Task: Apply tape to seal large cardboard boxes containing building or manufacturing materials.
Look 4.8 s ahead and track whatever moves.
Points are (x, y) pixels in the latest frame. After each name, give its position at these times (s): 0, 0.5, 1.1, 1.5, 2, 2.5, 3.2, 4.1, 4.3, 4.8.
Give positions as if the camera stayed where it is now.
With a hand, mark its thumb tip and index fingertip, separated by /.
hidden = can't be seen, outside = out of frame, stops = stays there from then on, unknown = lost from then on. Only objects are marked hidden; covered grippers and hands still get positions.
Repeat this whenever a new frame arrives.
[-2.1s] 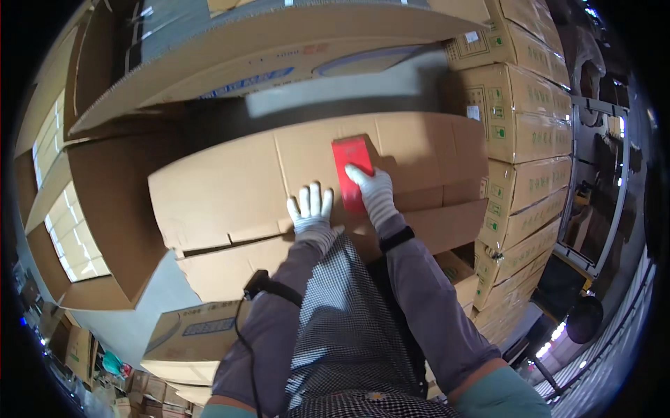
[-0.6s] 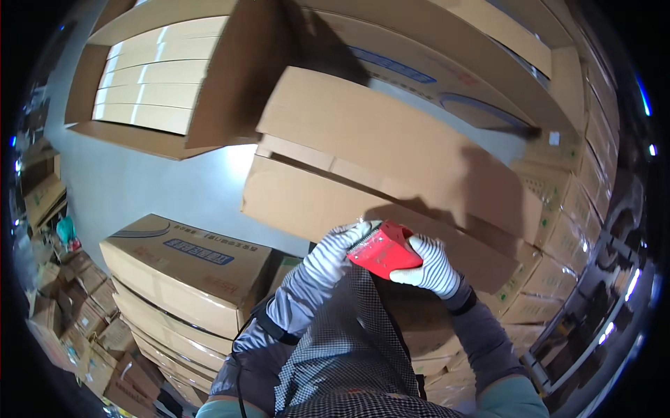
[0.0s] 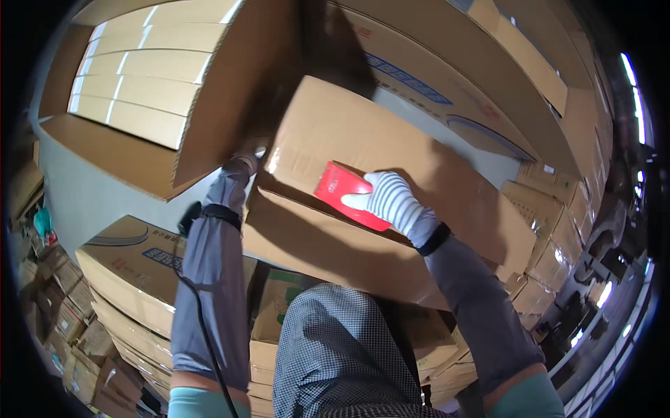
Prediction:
red tape dispenser: (350, 194) (431, 233) (501, 262) (517, 299) (363, 248) (333, 221) hidden (379, 240) (340, 211) (414, 249)
large cardboard box with red markings: (382, 199) (394, 221) (401, 222) (384, 214) (384, 214) (385, 207) (374, 218) (382, 209) stops
left hand: (258, 151)/(253, 146) (376, 208)/(384, 169) (513, 265)/(522, 254) (516, 276)/(516, 282) (241, 178)/(248, 177) (263, 175)/(251, 155) (505, 276)/(515, 266) (280, 176)/(280, 173) (241, 155)/(231, 165) (355, 204)/(361, 177)
right hand: (344, 200)/(370, 186) (435, 247)/(435, 229) (496, 271)/(499, 268) (518, 306)/(516, 302) (364, 265)/(382, 247) (330, 236)/(346, 228) (486, 286)/(490, 282) (391, 259)/(402, 240) (339, 224)/(355, 211) (418, 265)/(420, 246)

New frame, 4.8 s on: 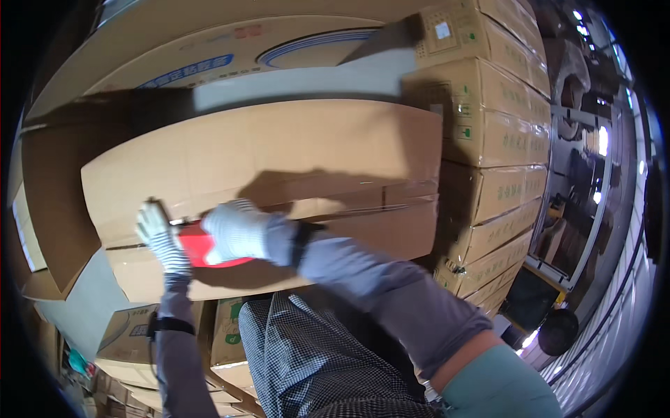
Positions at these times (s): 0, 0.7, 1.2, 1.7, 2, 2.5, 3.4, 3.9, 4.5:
red tape dispenser: (207, 245) (433, 190) (369, 266) (203, 315) (253, 304) (441, 253) (264, 233) (131, 217) (139, 129)
large cardboard box with red markings: (272, 199) (272, 199) (272, 199) (272, 199) (272, 199) (277, 192) (245, 197) (116, 230) (212, 200)
left hand: (174, 224)/(154, 203) (439, 196)/(446, 180) (339, 249)/(350, 242) (135, 289)/(137, 283) (132, 285)/(127, 292) (373, 256)/(374, 244) (112, 280)/(118, 282) (98, 211)/(112, 196) (104, 180)/(105, 187)
right hand: (217, 260)/(226, 235) (429, 200)/(435, 199) (381, 287)/(384, 263) (214, 328)/(213, 318) (262, 324)/(264, 308) (437, 269)/(446, 260) (276, 236)/(269, 227) (136, 229)/(139, 207) (132, 121)/(147, 115)

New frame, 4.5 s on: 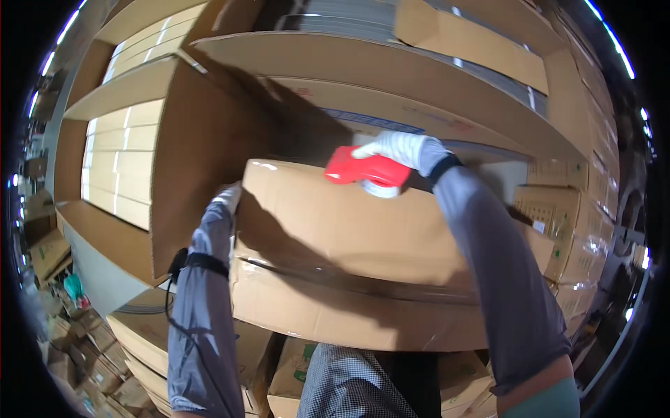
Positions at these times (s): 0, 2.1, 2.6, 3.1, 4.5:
red tape dispenser: (366, 169) (489, 174) (391, 268) (400, 261) (223, 283)
large cardboard box with red markings: (377, 256) (395, 260) (441, 315) (422, 308) (422, 308)
large cardboard box of long cartons: (147, 172) (147, 172) (147, 172) (147, 172) (131, 197)
left hand: (255, 179)/(248, 185) (203, 217)/(211, 223) (327, 327)/(317, 315) (188, 308)/(195, 305) (88, 229)/(96, 228)
right hand: (369, 159)/(373, 159) (480, 193)/(490, 188) (383, 283)/(402, 271) (390, 274)/(414, 265) (201, 276)/(226, 289)

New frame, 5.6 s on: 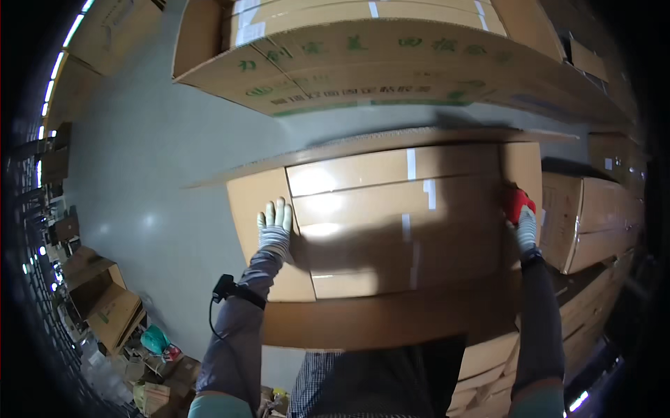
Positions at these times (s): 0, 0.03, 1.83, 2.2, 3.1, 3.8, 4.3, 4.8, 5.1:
red tape dispenser: (517, 205) (533, 207) (408, 215) (444, 211) (433, 224) (413, 328) (313, 285) (330, 225) (299, 248)
large cardboard box of long cartons: (382, 235) (395, 232) (429, 179) (429, 179) (428, 223) (396, 239) (325, 232) (325, 232) (376, 218)
left hand: (299, 258)/(294, 206) (304, 255)/(299, 201) (398, 183)/(410, 195) (421, 134)/(421, 139) (397, 253)/(387, 215) (360, 284)/(369, 286) (284, 269)/(290, 259) (278, 228)/(268, 221) (279, 243)/(268, 227)
right hand: (530, 207)/(527, 205) (536, 209)/(533, 206) (408, 242)/(406, 220) (440, 222)/(443, 220) (430, 234)/(433, 234) (415, 332)/(415, 326) (320, 298)/(337, 275) (310, 240)/(332, 221) (303, 253)/(323, 238)

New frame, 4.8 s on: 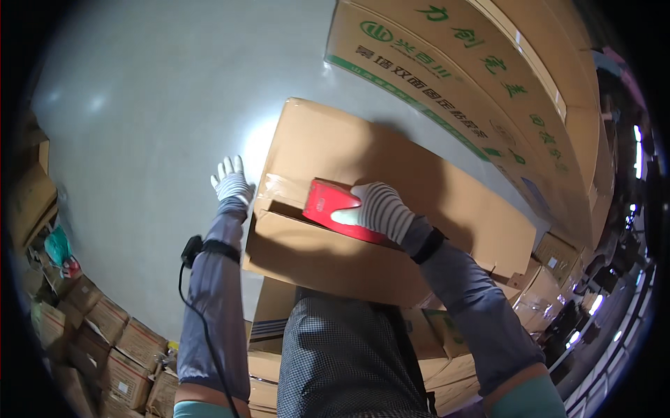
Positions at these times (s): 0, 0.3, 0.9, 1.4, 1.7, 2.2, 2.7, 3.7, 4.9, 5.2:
red tape dispenser: (339, 210) (310, 231) (489, 253) (503, 272) (418, 281) (295, 244) (404, 261) (454, 358) hidden hidden
large cardboard box of long cartons: (387, 209) (386, 221) (385, 227) (340, 211) (340, 211) (340, 211) (365, 224) (484, 378) hidden hidden
left hand: (222, 177)/(211, 163) (259, 208)/(254, 179) (472, 251)/(481, 232) (492, 249)/(489, 256) (404, 266)/(404, 256) (180, 200)/(167, 181) (364, 232)/(375, 209) (420, 344)/(414, 319) unknown
right hand: (310, 220)/(335, 205) (319, 240)/(335, 225) (486, 260)/(489, 260) (506, 278)/(500, 272) (430, 300)/(433, 280) (297, 261)/(318, 237) (409, 278)/(413, 264) (497, 397)/(473, 377) unknown

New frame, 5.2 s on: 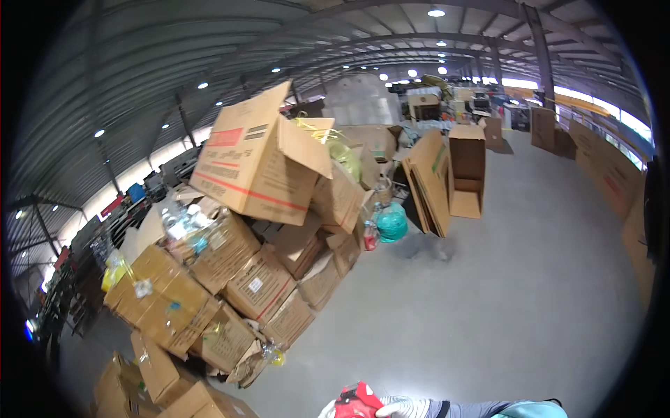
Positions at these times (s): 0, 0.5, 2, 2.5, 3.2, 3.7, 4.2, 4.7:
red tape dispenser: (357, 402) (443, 264) (315, 127) (366, 155) (306, 273) (250, 309) (229, 320) (204, 333)
yellowish roll of packing tape: hidden hidden hidden hidden (119, 270) (119, 270) (120, 274) (91, 286)
left hand: (358, 411)/(358, 404) (345, 301)/(347, 298) (314, 245)/(311, 253) (342, 326)/(337, 337) (285, 393)/(285, 398) (114, 293)/(109, 293) (113, 283)/(108, 284) (82, 291)/(84, 298)
right hand: (378, 417)/(364, 407) (448, 264)/(445, 265) (321, 124)/(318, 126) (361, 153)/(359, 152) (309, 264)/(307, 270) (247, 313)/(248, 319) (253, 320)/(257, 324) (210, 323)/(202, 323)

